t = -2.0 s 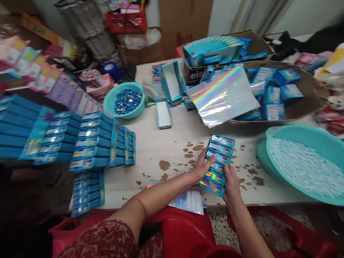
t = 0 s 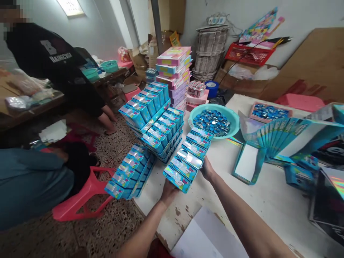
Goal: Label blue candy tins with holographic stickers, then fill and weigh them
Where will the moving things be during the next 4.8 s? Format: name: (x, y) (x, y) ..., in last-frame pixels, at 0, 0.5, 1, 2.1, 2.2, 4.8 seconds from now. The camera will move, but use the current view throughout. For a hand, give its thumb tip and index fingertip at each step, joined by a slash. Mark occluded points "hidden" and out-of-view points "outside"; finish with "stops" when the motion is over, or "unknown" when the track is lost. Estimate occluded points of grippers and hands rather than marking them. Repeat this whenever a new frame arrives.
stack of filled blue display trays: (159, 182) (140, 201) (141, 139) stops
partly used holographic sticker sheet: (210, 237) (210, 237) (210, 237) outside outside (282, 121)
fanned stack of empty display trays: (293, 140) (293, 140) (293, 140) (293, 140) (293, 140) (236, 97)

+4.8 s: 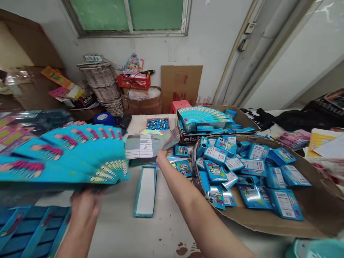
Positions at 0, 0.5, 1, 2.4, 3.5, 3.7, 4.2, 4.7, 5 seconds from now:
partly used holographic sticker sheet: (144, 147) (140, 154) stops
fanned stack of empty display trays: (70, 156) (153, 139) stops
teal basin of white candies: (317, 250) (317, 250) (317, 250) (317, 250) outside outside outside stops
left hand: (101, 177)/(93, 170) (148, 150)/(140, 145) (186, 156)/(188, 148) outside/(284, 244) unknown
right hand: (158, 142)/(158, 143) (178, 178)/(184, 167) unknown

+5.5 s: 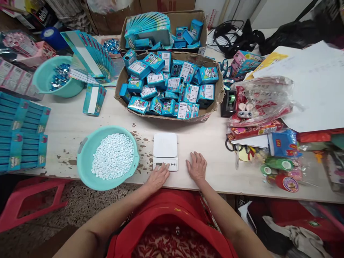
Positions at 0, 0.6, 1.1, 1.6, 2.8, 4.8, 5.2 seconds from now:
cardboard box of blue tins: (169, 86) (169, 86) (167, 98) stops
left hand: (165, 175)/(168, 172) (159, 129)/(162, 119) (160, 131)/(163, 132) (152, 162)/(155, 156) (138, 146)/(134, 146) (153, 146)/(145, 146) (151, 148)/(144, 148)

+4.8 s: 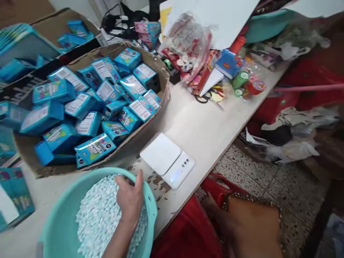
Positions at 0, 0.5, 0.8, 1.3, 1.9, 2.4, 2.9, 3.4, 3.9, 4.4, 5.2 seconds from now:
blue candy tin with round opening: (95, 150) (95, 150) (95, 150) (82, 147) (225, 186) (207, 168) (214, 162) (201, 154) (201, 155) (218, 144) (213, 150)
left hand: (140, 170)/(129, 180) (139, 174)/(132, 183) (114, 171)/(104, 176) (87, 157)/(67, 154) (206, 201)/(196, 187) (159, 178)/(148, 163) (170, 176)/(155, 165) (172, 205)/(163, 189) (167, 172)/(158, 161) (174, 229)/(164, 215) (119, 202)/(99, 205)

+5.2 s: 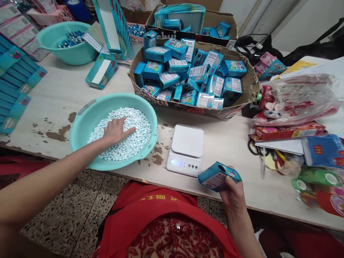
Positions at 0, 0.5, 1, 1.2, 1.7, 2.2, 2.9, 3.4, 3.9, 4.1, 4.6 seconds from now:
teal basin of white candies: (114, 131) (114, 131) (114, 131) (114, 131) (127, 142) stops
blue candy tin with round opening: (219, 177) (184, 142) (153, 137) (154, 141) (160, 166) (175, 171) (143, 135) (130, 140) (134, 138) (133, 136) (136, 139)
left hand: (133, 126)/(123, 116) (136, 133)/(132, 132) (106, 115)/(113, 124) (120, 129)/(119, 125) (90, 125)/(90, 121) (115, 119)/(112, 108) (130, 145)/(129, 145) (100, 111)/(105, 116) (110, 107)/(113, 114) (110, 106)/(113, 116) (118, 109)/(121, 118)
right hand: (224, 174)/(223, 169) (185, 139)/(191, 130) (149, 124)/(150, 127) (150, 128)/(151, 131) (158, 159)/(160, 155) (166, 172)/(170, 163) (135, 137)/(142, 126) (124, 145)/(126, 135) (125, 143)/(129, 133) (125, 143)/(130, 133) (129, 144)/(133, 134)

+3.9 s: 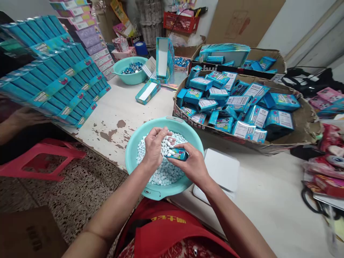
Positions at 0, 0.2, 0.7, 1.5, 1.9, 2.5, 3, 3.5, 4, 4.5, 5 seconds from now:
blue candy tin with round opening: (177, 154) (177, 152) (177, 155) (186, 149) (186, 150) (173, 154) (179, 150) (180, 154) (183, 154) (184, 157) (170, 154)
left hand: (169, 126)/(166, 130) (170, 125)/(166, 132) (174, 128)/(171, 134) (172, 156)/(168, 148) (170, 152)/(168, 151) (166, 126)/(162, 124) (174, 124)/(169, 126) (180, 127)/(176, 131) (166, 129)/(165, 131) (165, 150)/(163, 154) (157, 125)/(158, 139)
right hand: (170, 156)/(174, 148) (170, 157)/(174, 149) (171, 158)/(176, 150) (181, 153)/(186, 143) (181, 152)/(186, 144) (169, 157)/(173, 148) (172, 154)/(177, 146) (173, 157)/(176, 149) (178, 160)/(183, 147) (180, 161)/(185, 150) (164, 159)/(168, 149)

